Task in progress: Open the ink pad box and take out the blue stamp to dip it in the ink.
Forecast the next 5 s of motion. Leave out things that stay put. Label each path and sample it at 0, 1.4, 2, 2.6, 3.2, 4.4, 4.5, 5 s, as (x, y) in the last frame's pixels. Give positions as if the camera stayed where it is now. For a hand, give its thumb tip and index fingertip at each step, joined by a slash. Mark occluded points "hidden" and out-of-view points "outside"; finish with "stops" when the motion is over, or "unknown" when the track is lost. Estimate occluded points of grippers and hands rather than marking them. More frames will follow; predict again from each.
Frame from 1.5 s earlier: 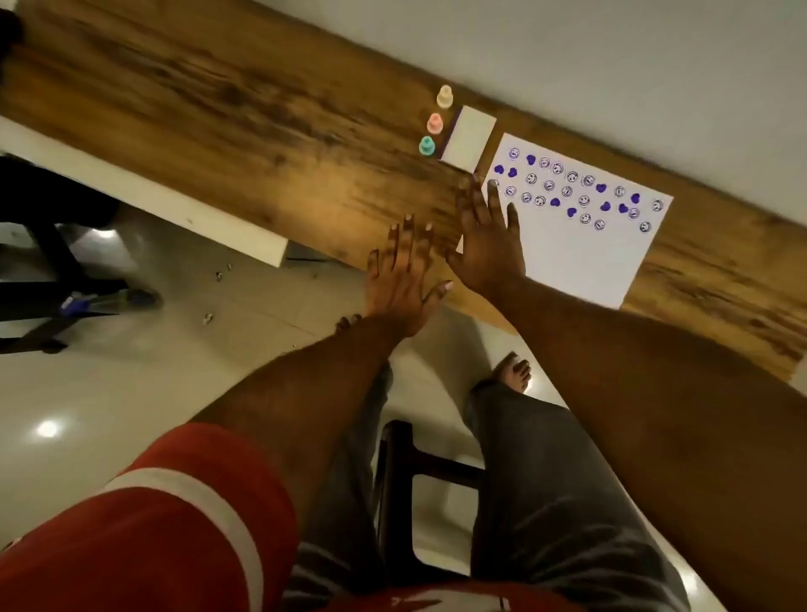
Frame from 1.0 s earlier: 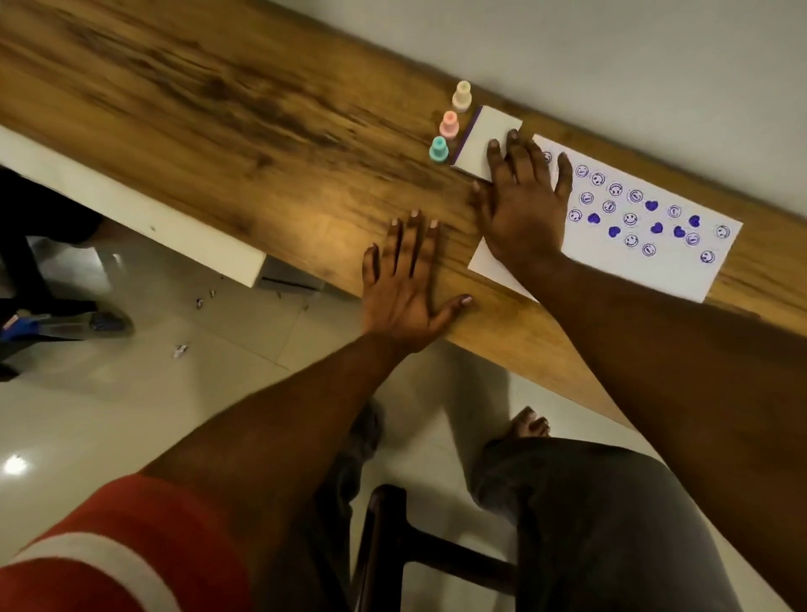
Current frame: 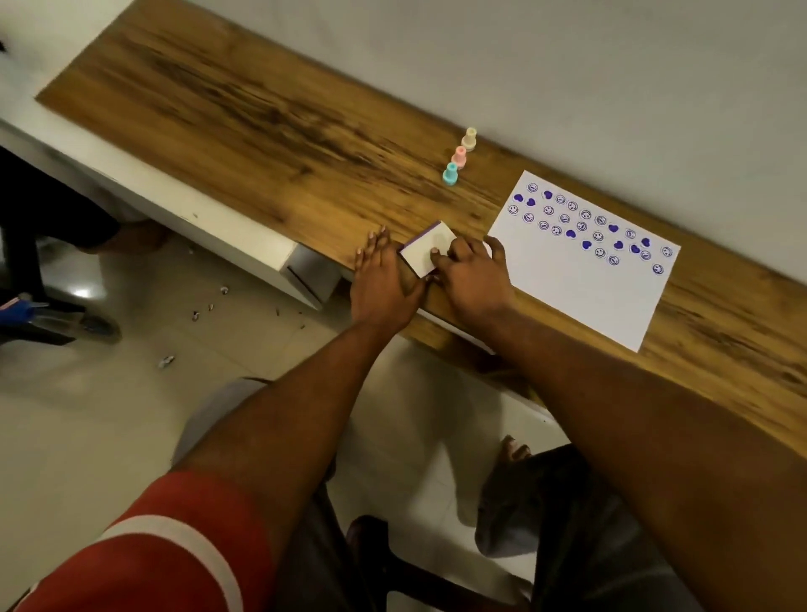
blue stamp: (450, 173) (450, 173) (450, 173) (450, 168) (373, 192) (372, 241) (374, 242) (381, 241)
left hand: (429, 274)/(393, 241) (425, 275)/(384, 234) (426, 276)/(386, 234) (385, 228)/(354, 200) (367, 233)/(347, 210) (369, 245)/(362, 235) (371, 247)/(364, 237) (375, 252)/(369, 233)
right hand: (438, 280)/(435, 252) (420, 217)/(419, 212) (420, 218)/(413, 197) (438, 164)/(471, 164) (381, 187)/(386, 184) (366, 237)/(377, 232) (366, 240)/(381, 235) (371, 243)/(388, 236)

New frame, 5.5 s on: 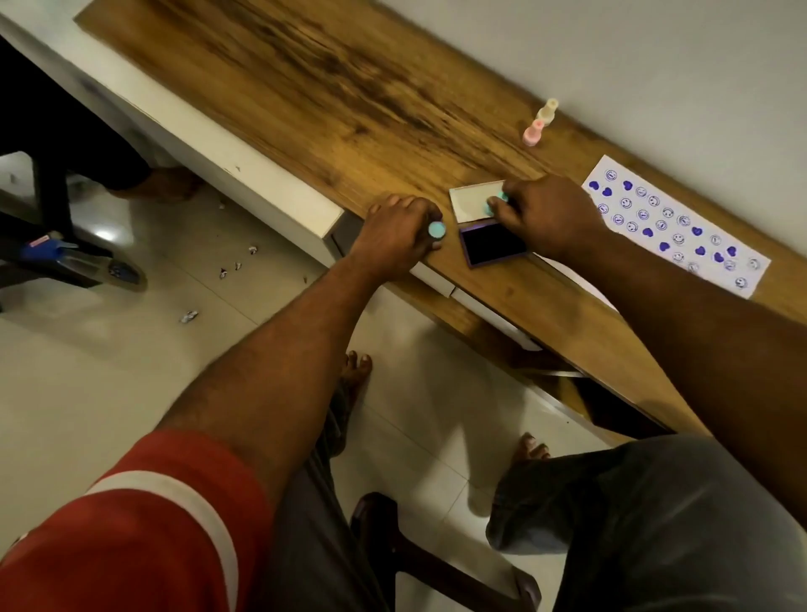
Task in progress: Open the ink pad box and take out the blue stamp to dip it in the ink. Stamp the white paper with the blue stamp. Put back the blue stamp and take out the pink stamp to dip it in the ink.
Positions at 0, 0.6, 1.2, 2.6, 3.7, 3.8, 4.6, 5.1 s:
blue stamp: (496, 203) (527, 174) (506, 235) (725, 265) outside outside (477, 214) (443, 222)
blue stamp cap: (436, 230) hidden hidden (454, 232) (454, 232) (454, 232) (441, 228) (431, 226)
left hand: (440, 240)/(434, 213) (490, 260)/(474, 216) (490, 261)/(472, 217) (667, 323)/(644, 269) (682, 327)/(658, 255) (669, 319)/(647, 251) (452, 242)/(428, 207) (434, 225)/(426, 216)
right hand: (492, 196)/(504, 197) (528, 171)/(547, 172) (516, 243)/(523, 229) (726, 258)/(734, 275) outside/(798, 279) outside/(788, 290) (472, 218)/(480, 201) (445, 227)/(448, 213)

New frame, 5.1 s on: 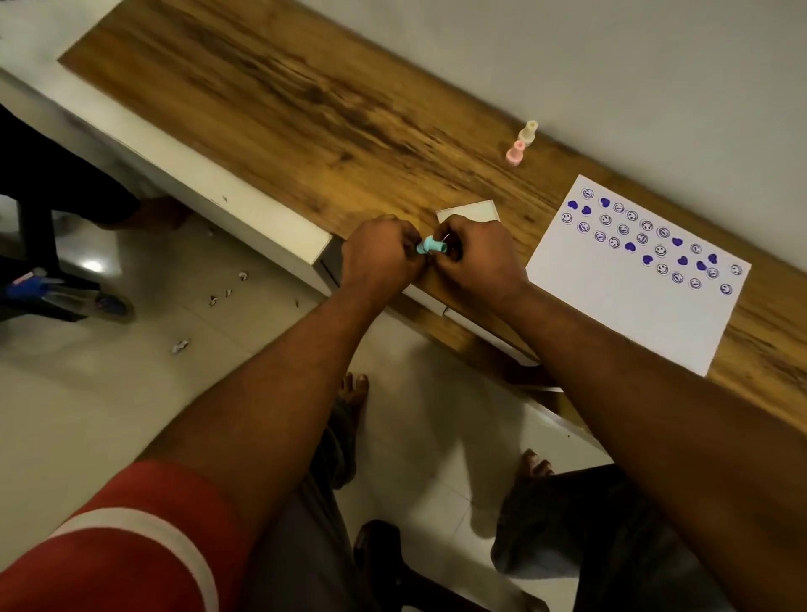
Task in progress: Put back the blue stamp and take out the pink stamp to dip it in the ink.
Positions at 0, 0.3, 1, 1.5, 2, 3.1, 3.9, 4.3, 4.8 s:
blue stamp: (432, 245) (430, 243) (428, 241) (422, 241) (411, 206) (412, 198) stops
pink stamp: (516, 153) (516, 153) (516, 153) (516, 153) (516, 153) (520, 162) (428, 231) stops
left hand: (424, 247)/(416, 239) (421, 248)/(417, 240) (423, 252)/(410, 252) (419, 255)/(408, 255) (404, 239)/(397, 222) (406, 228)/(405, 213) (424, 241)/(414, 235) (418, 246)/(411, 233) (422, 248)/(416, 233)
right hand: (435, 249)/(437, 235) (429, 246)/(431, 233) (426, 240)/(432, 232) (435, 244)/(436, 233) (410, 208)/(414, 195) (512, 165)/(525, 163) (417, 224)/(427, 228) (424, 230)/(445, 232) (417, 232)/(437, 233)

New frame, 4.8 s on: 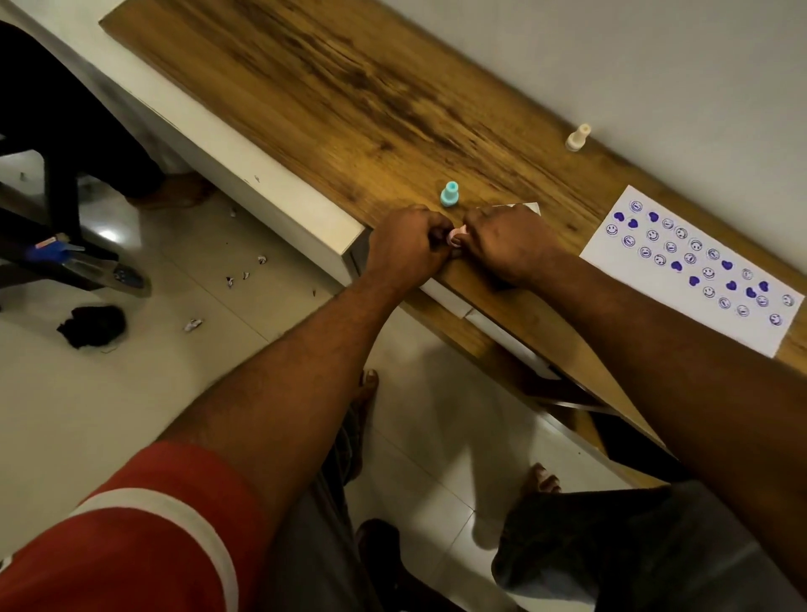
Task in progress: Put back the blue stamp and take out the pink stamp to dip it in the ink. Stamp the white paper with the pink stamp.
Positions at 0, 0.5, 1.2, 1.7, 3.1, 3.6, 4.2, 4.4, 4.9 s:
pink stamp: (459, 235) (539, 240) (545, 267) (540, 246) (796, 337) (780, 321) (781, 314) outside hidden
left hand: (457, 248)/(451, 231) (462, 246)/(451, 216) (525, 276)/(515, 235) (525, 278)/(515, 238) (699, 332)/(680, 285) (726, 369)/(702, 310) stops
right hand: (455, 230)/(474, 232) (539, 233)/(549, 247) (547, 258)/(559, 270) (546, 236)/(558, 235) outside/(778, 340) (792, 311)/(773, 334) (797, 302)/(794, 319) outside (768, 315)/(778, 326)

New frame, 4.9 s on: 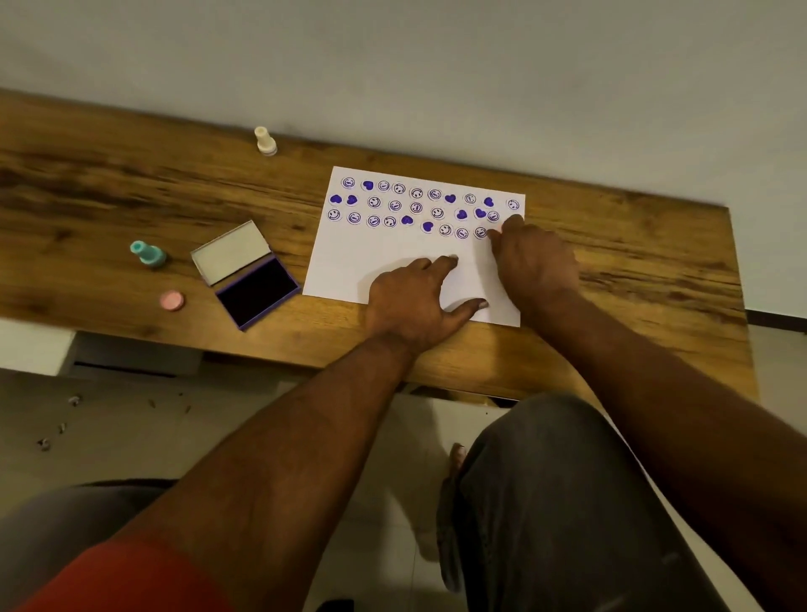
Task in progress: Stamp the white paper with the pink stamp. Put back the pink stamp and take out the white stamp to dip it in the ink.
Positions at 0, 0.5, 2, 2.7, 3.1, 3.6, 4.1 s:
pink stamp: hidden hidden (178, 282) (161, 296) stops
left hand: (483, 295)/(449, 250) (483, 292)/(449, 247) (182, 311)/(140, 299) (165, 305)/(148, 298) (170, 306)/(153, 299) (174, 305)/(159, 301) (155, 304)/(134, 299)
right hand: (494, 225)/(514, 229) (494, 228)/(518, 231) (174, 290)/(172, 268) (148, 304)/(156, 286) (152, 305)/(155, 279) (142, 306)/(162, 296) (124, 243)/(137, 217)

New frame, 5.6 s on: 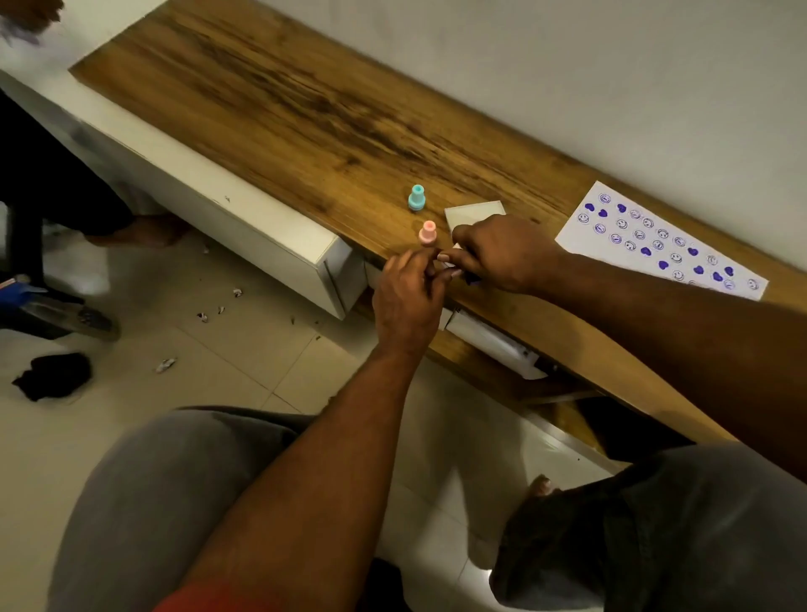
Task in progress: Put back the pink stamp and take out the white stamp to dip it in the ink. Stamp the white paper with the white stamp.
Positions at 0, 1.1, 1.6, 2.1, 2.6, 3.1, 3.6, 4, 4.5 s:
white stamp: (446, 257) (530, 235) (529, 183) (527, 214) (524, 242) (759, 309) (746, 307) outside (738, 313)
left hand: (449, 268)/(431, 254) (455, 269)/(433, 245) (495, 272)/(471, 243) (496, 270)/(469, 246) (495, 273)/(475, 236) (708, 340)/(677, 282) (713, 351)/(676, 294) (715, 353)/(678, 295) (720, 354)/(678, 298)
right hand: (444, 252)/(466, 255) (536, 224)/(550, 240) (535, 168)/(563, 181) (506, 267)/(515, 251) (531, 236)/(545, 244) (792, 298)/(765, 329) (771, 298)/(771, 333) outside (758, 308)/(773, 323)

